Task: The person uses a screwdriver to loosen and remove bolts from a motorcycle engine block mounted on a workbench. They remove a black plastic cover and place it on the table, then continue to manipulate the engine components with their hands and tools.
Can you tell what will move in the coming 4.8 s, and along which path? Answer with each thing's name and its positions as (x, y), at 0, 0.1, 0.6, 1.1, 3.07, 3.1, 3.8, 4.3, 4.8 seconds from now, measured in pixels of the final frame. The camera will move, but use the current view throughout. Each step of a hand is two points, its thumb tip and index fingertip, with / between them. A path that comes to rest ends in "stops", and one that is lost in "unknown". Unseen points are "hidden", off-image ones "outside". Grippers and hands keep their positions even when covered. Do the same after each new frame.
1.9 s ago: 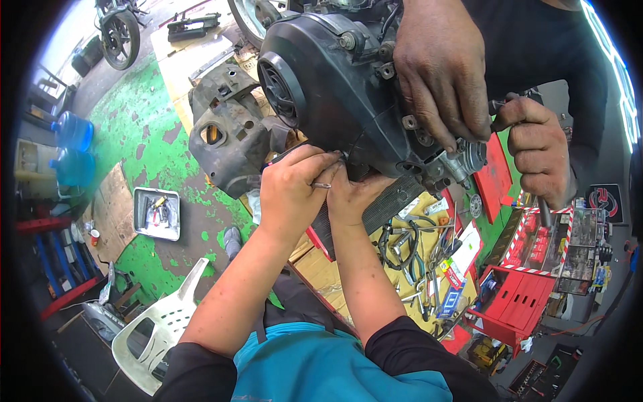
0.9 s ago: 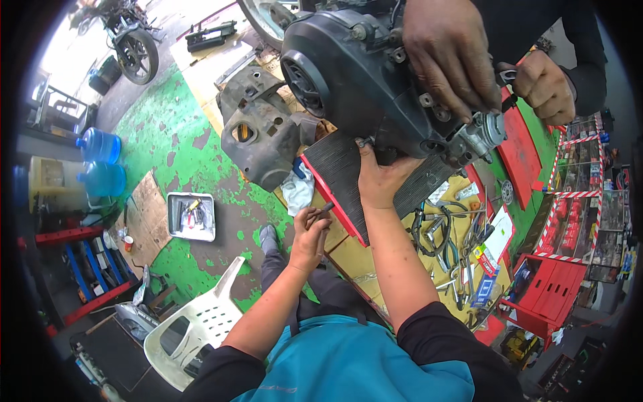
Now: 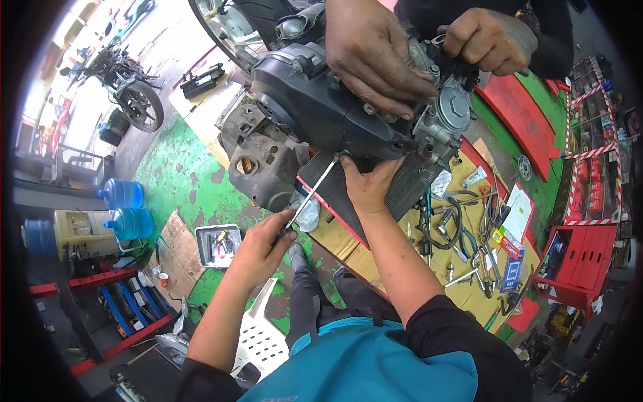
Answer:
long screwdriver with dark handle: (298, 211) (298, 210) (285, 208) (290, 199) (291, 185) (291, 184) (290, 204) (274, 210) (288, 239)
small metal screw: (339, 156) (339, 156) (342, 155) (335, 156) (325, 157) (324, 156) (335, 151) hidden hidden
left hand: (293, 237)/(292, 214) (292, 237)/(291, 213) (264, 238)/(277, 206) (279, 234)/(274, 212) (283, 204)/(280, 195) (284, 203)/(281, 195) (301, 197)/(297, 194) (335, 175)/(372, 180) (322, 119)/(383, 119)
right hand: (342, 157)/(388, 133) (340, 157)/(386, 134) (339, 159)/(381, 135) (335, 160)/(368, 141) (326, 160)/(360, 146) (326, 160)/(360, 146) (290, 237)/(315, 222) (243, 239)/(280, 226) (249, 247)/(288, 250)

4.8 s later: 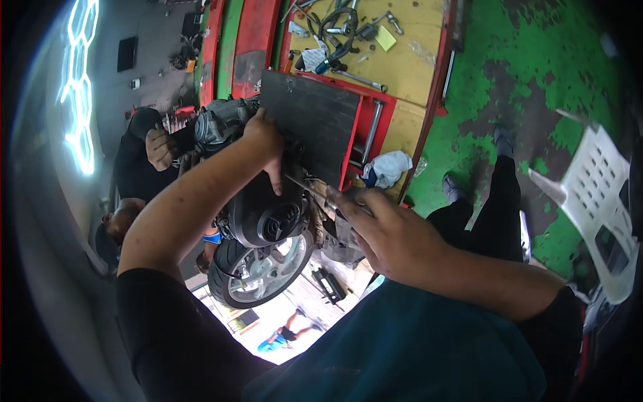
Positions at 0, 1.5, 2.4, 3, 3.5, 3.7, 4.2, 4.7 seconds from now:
long screwdriver with dark handle: (332, 204) (322, 214) (328, 211) (326, 212) (325, 210) (324, 209) (330, 209) (332, 207)
left hand: (274, 193)/(270, 146) (265, 177)/(269, 128) (272, 189)/(264, 141) (274, 188)/(258, 145) (268, 190)/(258, 145) (269, 187)/(260, 140) (272, 186)/(267, 142) (271, 184)/(267, 143)
right hand: (363, 240)/(343, 201) (342, 238)/(350, 216) (346, 242)/(337, 225) (342, 237)/(341, 214) (347, 239)/(345, 224) (344, 233)/(345, 218) (347, 230)/(354, 210) (342, 213)/(349, 214)

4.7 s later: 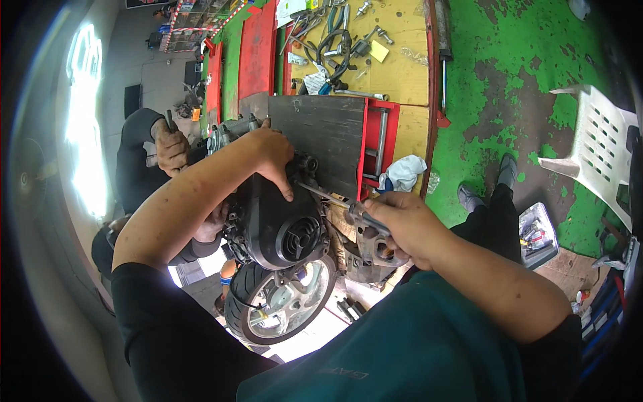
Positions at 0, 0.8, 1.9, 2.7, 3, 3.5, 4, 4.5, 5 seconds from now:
long screwdriver with dark handle: (353, 208) (352, 206) (358, 230) (360, 223) (364, 211) (369, 174) (386, 193) (376, 197) (373, 193)
left hand: (286, 200)/(279, 162) (255, 252)/(244, 252) (333, 224)/(343, 220) (337, 210)/(344, 219) (380, 210)/(367, 201) (391, 173)/(375, 180) (411, 190)/(402, 200) (403, 196)/(389, 207) (399, 196)/(384, 204)
right hand: (363, 211)/(371, 215) (387, 231)/(377, 209) (320, 199)/(294, 168) (324, 173)/(310, 158) (322, 168)/(312, 152) (324, 173)/(335, 178) (315, 167)/(320, 170) (316, 169)/(293, 157) (289, 165)/(278, 154)

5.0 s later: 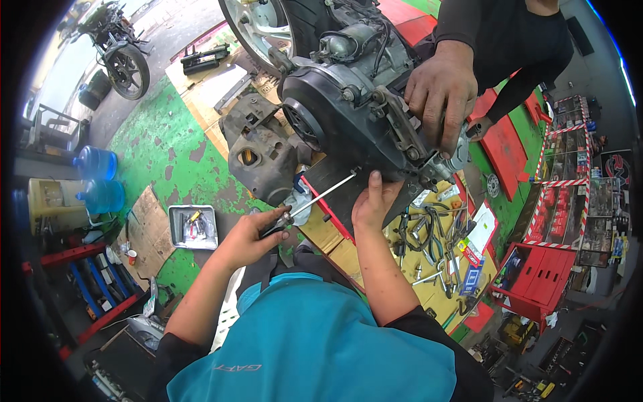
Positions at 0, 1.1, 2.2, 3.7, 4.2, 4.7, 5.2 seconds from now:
long screwdriver with dark handle: (299, 210) (300, 213) (298, 218) (290, 209) (276, 186) (261, 179) (259, 180)
small metal screw: (357, 172) (354, 169) (355, 170) (355, 172) (353, 160) (332, 140) (328, 141)
left hand: (284, 237)/(286, 210) (280, 224)/(289, 228) (279, 235)/(287, 220) (274, 236)/(278, 207) (262, 213)/(258, 181) (253, 216)/(252, 181) (251, 214)/(252, 182)
right hand: (375, 172)/(397, 154) (370, 175)/(389, 153) (407, 178)/(393, 162) (348, 167)/(385, 160) (349, 165)/(391, 153) (354, 184)/(383, 146) (336, 162)/(384, 149)

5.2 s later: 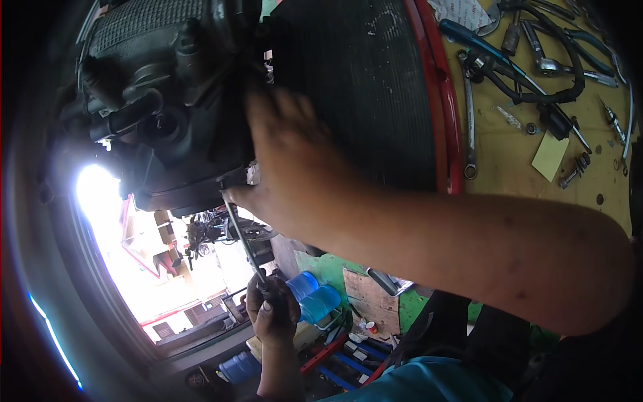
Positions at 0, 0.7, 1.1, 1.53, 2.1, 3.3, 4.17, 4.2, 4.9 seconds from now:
long screwdriver with dark handle: (255, 263) (265, 260) (272, 263) (276, 268) (282, 260) (282, 281) (289, 273) stops
small metal screw: (222, 184) (244, 167) (260, 164) (253, 165) (257, 164) (240, 181) (253, 171) stops
left hand: (265, 302)/(261, 266) (268, 302)/(265, 265) (253, 294)/(278, 270) (268, 289)/(292, 290) (288, 290)/(280, 274) (268, 316)/(297, 287) (278, 310)/(302, 288) (281, 311)/(300, 288) (276, 307)/(300, 286)
right hand: (238, 194)/(260, 88) (248, 160)/(259, 71) (263, 161)/(254, 90) (270, 157)/(261, 91) (280, 149)/(277, 89) (292, 144)/(288, 73) (290, 149)/(289, 71) (289, 150)/(290, 71) (297, 146)/(287, 76)

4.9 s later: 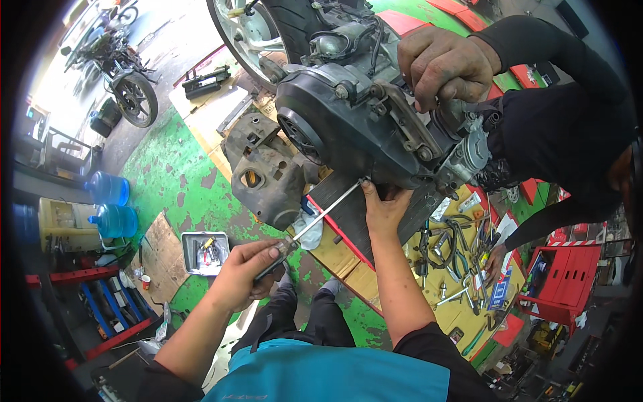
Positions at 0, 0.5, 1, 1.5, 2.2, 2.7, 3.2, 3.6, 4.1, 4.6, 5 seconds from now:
left hand: (273, 252)/(286, 245) (266, 239)/(285, 240) (284, 255)/(285, 228) (281, 254)/(291, 241) (292, 260)/(292, 232) (273, 254)/(285, 235) (282, 251)/(290, 245) (275, 245)/(285, 234) (277, 233)/(292, 250) (289, 241)/(286, 237) (293, 235)/(295, 237)

